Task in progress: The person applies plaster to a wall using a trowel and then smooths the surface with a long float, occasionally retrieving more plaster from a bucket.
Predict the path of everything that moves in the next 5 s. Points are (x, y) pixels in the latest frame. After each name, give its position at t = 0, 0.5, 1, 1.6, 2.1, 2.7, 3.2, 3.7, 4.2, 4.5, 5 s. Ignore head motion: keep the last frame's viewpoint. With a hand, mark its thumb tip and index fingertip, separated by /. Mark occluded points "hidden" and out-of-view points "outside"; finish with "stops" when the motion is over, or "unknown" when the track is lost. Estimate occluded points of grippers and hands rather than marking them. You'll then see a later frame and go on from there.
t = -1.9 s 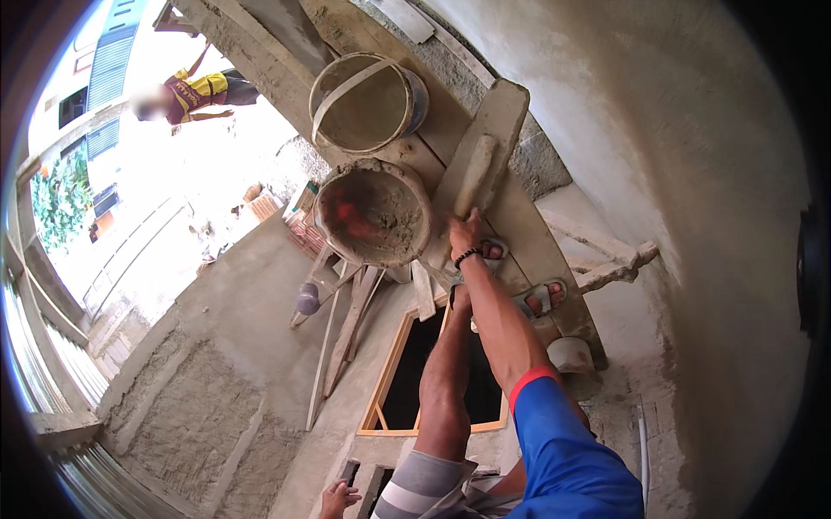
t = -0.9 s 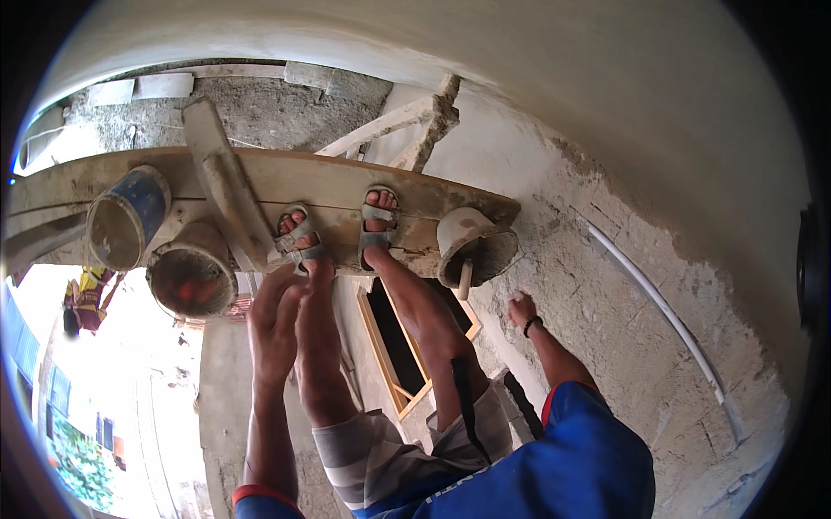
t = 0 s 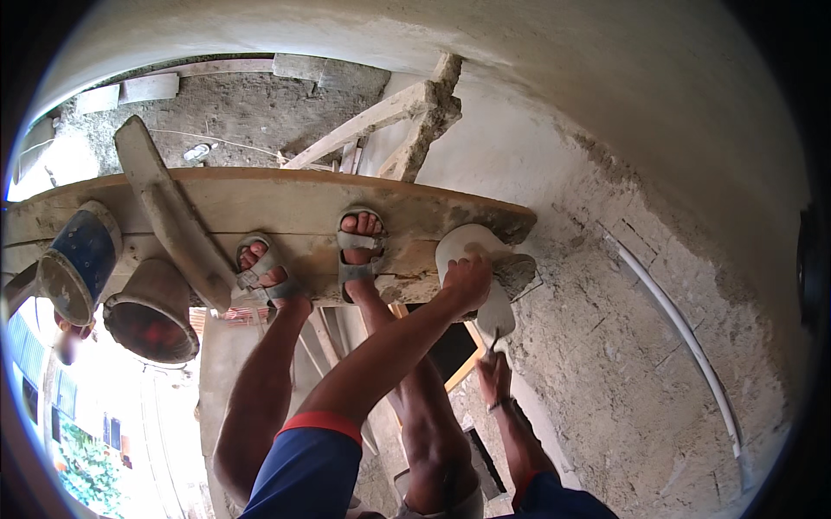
steel trowel with wooden handle: (493, 331) (546, 303) (447, 190) (450, 151) (473, 152) (449, 117) (455, 107) (455, 95) (452, 99) (498, 120) (487, 135)
grey mortar-caked bucket: (480, 263) (435, 213) (247, 176) (245, 188) (234, 182) (233, 179) (224, 187) (183, 197) (185, 199) (179, 212) (189, 185)
left hand: (488, 290)/(483, 262) (434, 253)/(428, 236) (178, 199)/(157, 212) (177, 212)/(164, 227) (163, 214)/(166, 211) (158, 213)/(160, 208) (157, 240)/(158, 235) (122, 287)/(120, 271) (131, 277)/(132, 274) (127, 288)/(128, 292) (131, 260)/(133, 262)
right hand: (477, 362)/(488, 360) (539, 334)/(545, 328) (466, 197)/(468, 187) (461, 165)/(468, 160) (493, 170)/(495, 170) (468, 130)/(474, 133) (471, 125)/(477, 126) (471, 112)/(479, 114) (474, 114)/(479, 119) (493, 142)/(503, 134) (483, 161)/(491, 154)

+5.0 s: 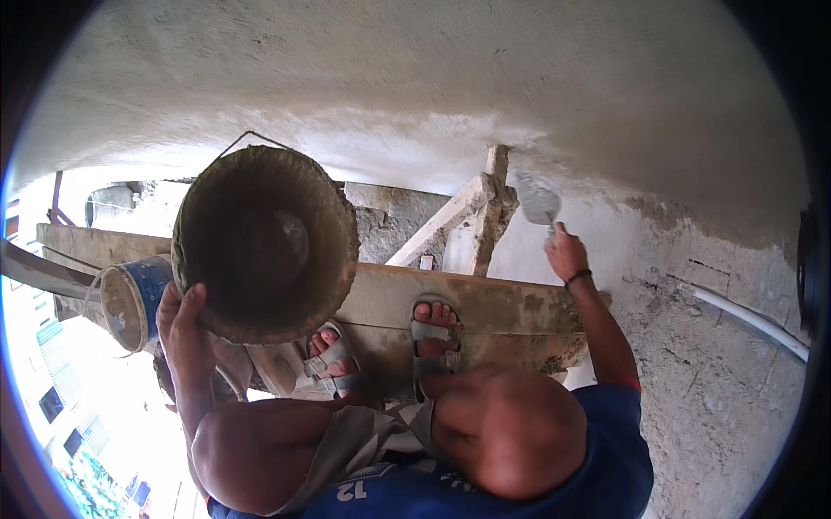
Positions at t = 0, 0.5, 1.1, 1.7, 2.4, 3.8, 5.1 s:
long wooden plastering float: (270, 363) (270, 363) (270, 363) (270, 363) (270, 363) (265, 432) (228, 419)
steel trowel with wooden handle: (544, 214) (498, 259) (427, 214) (361, 222) (403, 217) (388, 242) (263, 307)
grey mortar-caked bucket: (266, 245) (238, 230) (109, 426) (235, 454) (263, 423) hidden hidden
left hand: (197, 289)/(199, 291) (185, 278)/(186, 282) (146, 515)/(133, 490) (265, 496)/(261, 495) (286, 453)/(286, 455) (306, 453)/(294, 451) (254, 417)/(254, 424)
right hand: (547, 243)/(553, 234) (527, 274)/(524, 262) (468, 224)/(461, 207) (410, 220)/(399, 204) (451, 222)/(441, 204) (434, 249)/(427, 228) (297, 310)/(293, 290)

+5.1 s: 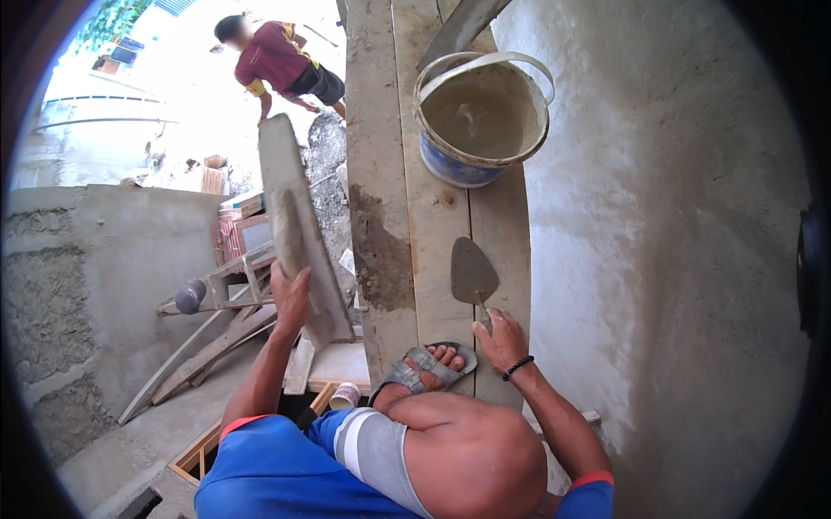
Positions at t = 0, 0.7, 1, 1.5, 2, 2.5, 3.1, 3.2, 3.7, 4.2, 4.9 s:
long wooden plastering float: (296, 234) (368, 196) stops
long straightedge screed bar: (465, 26) (465, 26) (465, 26) outside outside outside (267, 51) (294, 46) (250, 192) (233, 300) (263, 346)
left hand: (309, 270)/(295, 265) (371, 202)/(354, 196) (357, 202)/(334, 185) unknown
right hand: (478, 326)/(489, 312) (568, 430)/(577, 415) (529, 451)/(538, 440) (546, 460)/(555, 455) (552, 468)/(563, 462) (669, 428)/(683, 411) unknown

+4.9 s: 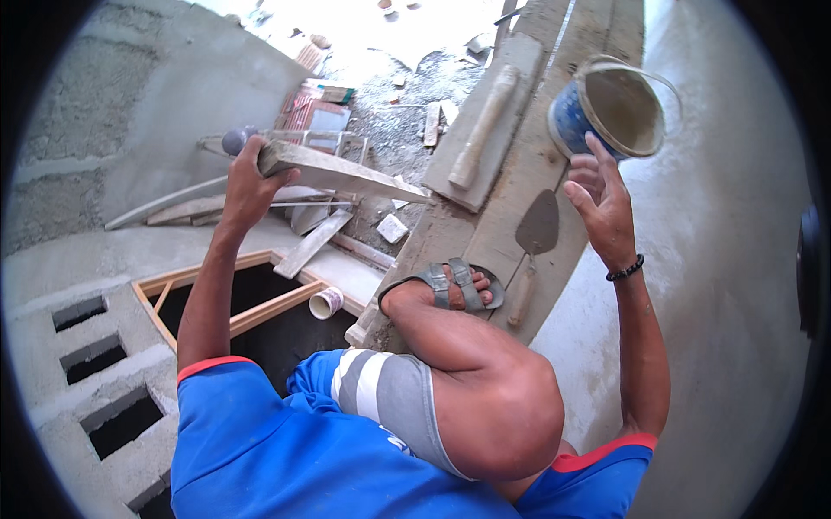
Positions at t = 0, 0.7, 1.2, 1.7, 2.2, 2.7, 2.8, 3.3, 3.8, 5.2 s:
left hand: (294, 172)/(274, 156) (372, 202)/(352, 194) (474, 344)/(479, 322) (517, 379)/(508, 358) (390, 210)/(393, 214) (394, 219)/(383, 224) (390, 217)/(379, 223) (389, 226)/(380, 229) (385, 216)/(385, 213) (389, 199)/(389, 201)
right hand: (570, 184)/(588, 139) (564, 335)/(574, 318) (422, 443)/(432, 441) (388, 446)/(394, 444) (461, 424)/(456, 419) (459, 430)/(460, 427) (459, 427)/(460, 425) (462, 429)/(459, 427) (462, 424)/(455, 418) (467, 420)/(461, 418)

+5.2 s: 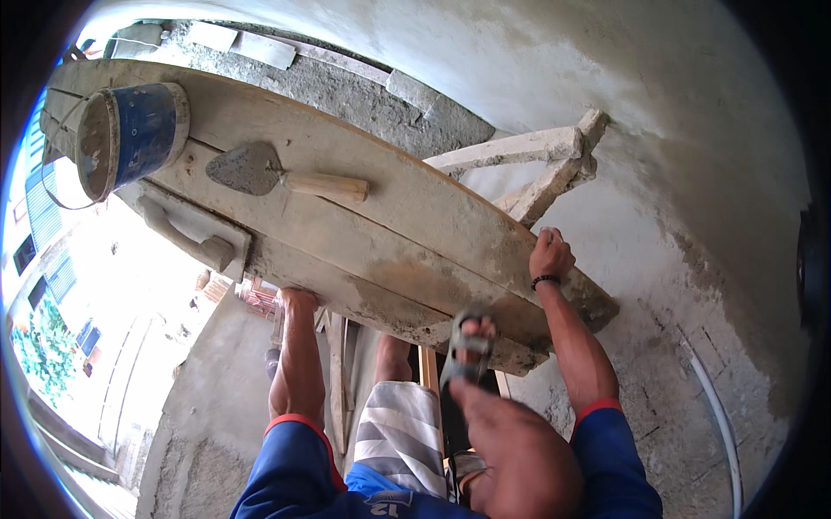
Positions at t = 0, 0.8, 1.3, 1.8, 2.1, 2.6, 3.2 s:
left hand: (284, 281)/(291, 276) (280, 278)/(289, 268) (282, 277)/(290, 264) (292, 271)/(299, 266) (293, 267)/(302, 263) (295, 255)/(301, 250) (299, 250)/(301, 267)
right hand: (548, 230)/(546, 233) (547, 234)/(545, 235) (550, 232)/(547, 233) (553, 231)/(552, 232) (556, 229)/(553, 230) (558, 222)/(555, 223) (557, 198)/(558, 202)

